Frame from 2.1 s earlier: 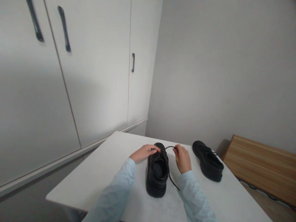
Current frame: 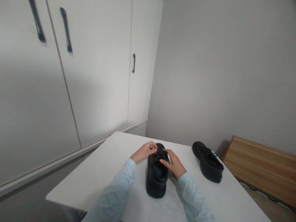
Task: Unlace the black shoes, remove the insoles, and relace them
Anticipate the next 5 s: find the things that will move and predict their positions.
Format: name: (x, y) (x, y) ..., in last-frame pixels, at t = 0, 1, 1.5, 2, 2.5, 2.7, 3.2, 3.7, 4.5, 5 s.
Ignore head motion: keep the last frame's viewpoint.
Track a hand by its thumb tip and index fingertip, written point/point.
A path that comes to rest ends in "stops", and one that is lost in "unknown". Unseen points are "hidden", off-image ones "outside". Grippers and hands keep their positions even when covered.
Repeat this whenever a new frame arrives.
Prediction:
black shoelace: (160, 154) (159, 153) (160, 153) (159, 153) (159, 152) (159, 153) (159, 153) (156, 151) (154, 147) (155, 147)
left hand: (158, 150)/(157, 150) (156, 149)/(154, 149) (157, 147)/(156, 148) (155, 145)/(153, 144) (155, 143)/(153, 144) (156, 146)/(154, 147) (156, 156)/(154, 152) (152, 143)/(150, 142) (151, 138)/(149, 140) (147, 135)/(150, 137)
right hand: (161, 160)/(162, 150) (161, 159)/(162, 151) (161, 160)/(162, 151) (161, 160)/(162, 150) (161, 160)/(162, 150) (161, 160)/(162, 150) (161, 160)/(162, 149) (161, 160)/(163, 149) (161, 160)/(162, 149) (167, 153)/(163, 151)

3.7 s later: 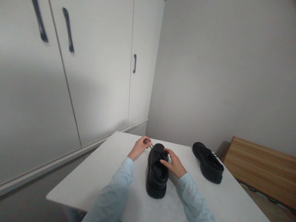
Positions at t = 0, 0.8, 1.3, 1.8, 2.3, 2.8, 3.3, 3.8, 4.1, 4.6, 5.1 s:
black shoelace: (156, 151) (155, 147) (155, 147) (159, 155) (162, 155) (162, 155) (163, 155) (163, 154) (164, 154) (165, 153) (166, 153)
left hand: (153, 143)/(151, 142) (151, 139)/(149, 140) (148, 135)/(151, 137) (150, 138)/(154, 149) (157, 149)/(158, 149) (157, 152)/(160, 150) (157, 151)/(160, 150) (157, 148)/(160, 150) stops
right hand: (161, 160)/(163, 149) (162, 161)/(163, 150) (167, 153)/(163, 151) (168, 154)/(166, 153) (168, 153)/(167, 155) (166, 154)/(166, 155) (166, 152)/(167, 154) (166, 151)/(167, 153) (167, 153)/(166, 152) (168, 151)/(169, 153) (168, 151)/(169, 148)

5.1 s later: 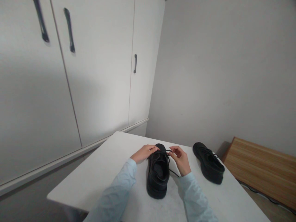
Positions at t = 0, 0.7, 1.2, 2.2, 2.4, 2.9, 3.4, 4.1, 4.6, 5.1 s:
left hand: (158, 148)/(161, 150) (158, 148)/(160, 150) (158, 148)/(160, 151) (158, 148)/(161, 150) (158, 148)/(161, 150) (158, 148)/(161, 149) (158, 148)/(161, 150) (158, 148)/(160, 150) (157, 152)/(157, 148) (155, 152)/(155, 153)
right hand: (169, 151)/(170, 149) (172, 154)/(168, 153) (170, 155)/(171, 157) (178, 150)/(181, 151) (180, 149)/(182, 151) (180, 148)/(181, 150) (181, 148)/(182, 150) (180, 151)/(181, 150) (168, 155)/(166, 150) (163, 162)/(164, 151)

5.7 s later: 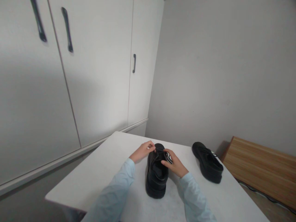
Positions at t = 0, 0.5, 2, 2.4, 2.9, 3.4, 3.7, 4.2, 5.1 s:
black shoelace: (165, 155) (164, 154) (159, 150) (155, 145) (153, 144) (154, 143) (154, 143) (154, 143) (161, 148)
left hand: (155, 148)/(155, 150) (156, 152)/(155, 147) (152, 149)/(152, 147) (149, 141)/(148, 138) (147, 138)/(146, 135) (149, 139)/(147, 136) (150, 141)/(148, 137) (149, 140)/(148, 139) (157, 146)/(157, 146)

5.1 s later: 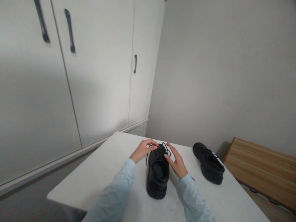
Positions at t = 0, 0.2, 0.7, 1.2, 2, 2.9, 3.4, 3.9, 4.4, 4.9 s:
black shoelace: (162, 148) (164, 150) (170, 152) (172, 152) (172, 156) (167, 154) (166, 155) (163, 151) (161, 153) (157, 151)
left hand: (158, 147)/(158, 146) (160, 150)/(160, 150) (159, 145)/(160, 146) (156, 150)/(156, 150) (155, 151)/(155, 149) (154, 148)/(157, 148) (154, 144)/(155, 144) (155, 143)/(155, 142) (152, 153)/(154, 150) (149, 147)/(149, 148)
right hand: (166, 154)/(167, 142) (165, 155)/(163, 148) (172, 151)/(172, 152) (184, 148)/(187, 153) (175, 150)/(176, 153) (163, 157)/(165, 148) (162, 160)/(162, 152) stops

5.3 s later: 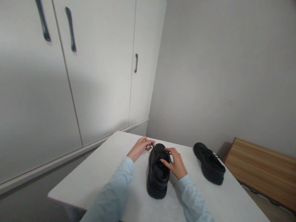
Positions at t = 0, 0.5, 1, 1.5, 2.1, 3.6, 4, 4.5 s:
black shoelace: (156, 149) (159, 150) (159, 152) (157, 152) (151, 144) (142, 146) (147, 153) (147, 151)
left hand: (152, 141)/(148, 143) (158, 148)/(153, 147) (154, 152)/(151, 150) (150, 150)/(149, 149) (145, 140)/(148, 139) (133, 132)/(131, 132) (152, 146)/(155, 145) (150, 148)/(150, 149)

